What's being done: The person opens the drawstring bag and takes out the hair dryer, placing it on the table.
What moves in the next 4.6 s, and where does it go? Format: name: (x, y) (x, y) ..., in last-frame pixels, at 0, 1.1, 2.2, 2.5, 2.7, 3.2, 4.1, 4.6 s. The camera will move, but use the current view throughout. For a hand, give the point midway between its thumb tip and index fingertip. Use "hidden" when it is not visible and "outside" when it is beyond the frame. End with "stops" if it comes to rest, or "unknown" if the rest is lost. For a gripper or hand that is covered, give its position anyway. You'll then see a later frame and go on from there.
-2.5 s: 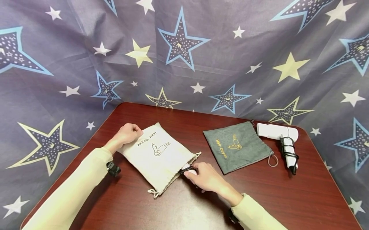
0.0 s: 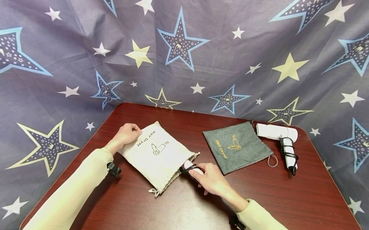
right hand: (186, 172) (188, 171) (191, 171) (191, 170) (192, 170) (192, 171) (194, 171) (196, 173)

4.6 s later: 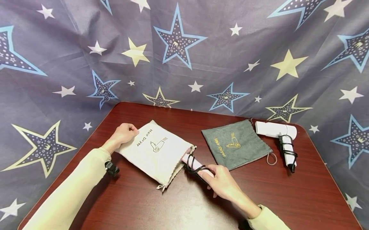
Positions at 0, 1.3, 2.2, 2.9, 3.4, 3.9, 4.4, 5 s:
right hand: (194, 173) (197, 175) (198, 175) (199, 174) (200, 174) stops

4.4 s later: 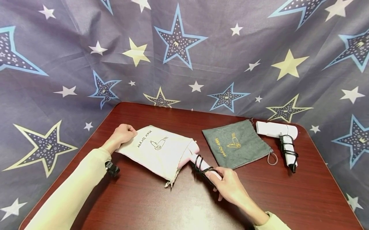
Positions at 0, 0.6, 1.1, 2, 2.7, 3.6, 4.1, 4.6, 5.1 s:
pink hair dryer with black cord: (194, 157) (195, 157) (195, 156) (200, 155) (202, 154) (206, 154) (209, 152) (213, 148) (207, 140)
left hand: (132, 134) (132, 133) (132, 133) (128, 132) (129, 132) (128, 132) (131, 130) (149, 144) (157, 154)
right hand: (202, 173) (203, 172) (203, 171) (207, 170) (209, 170) (214, 169) (217, 168) (221, 164) (214, 156)

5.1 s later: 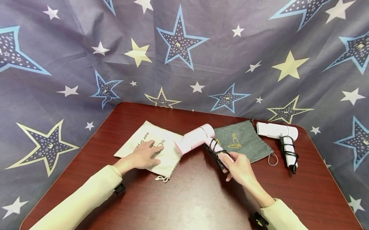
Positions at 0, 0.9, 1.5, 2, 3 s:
cream drawstring bag: (154, 148) (153, 147) (151, 144) (149, 142) (147, 141)
pink hair dryer with black cord: (208, 140) (192, 123) (190, 121) stops
left hand: (158, 154) (155, 154) (149, 150) (147, 148) (144, 148)
right hand: (215, 156) (194, 134) (190, 129) (187, 139) (186, 138)

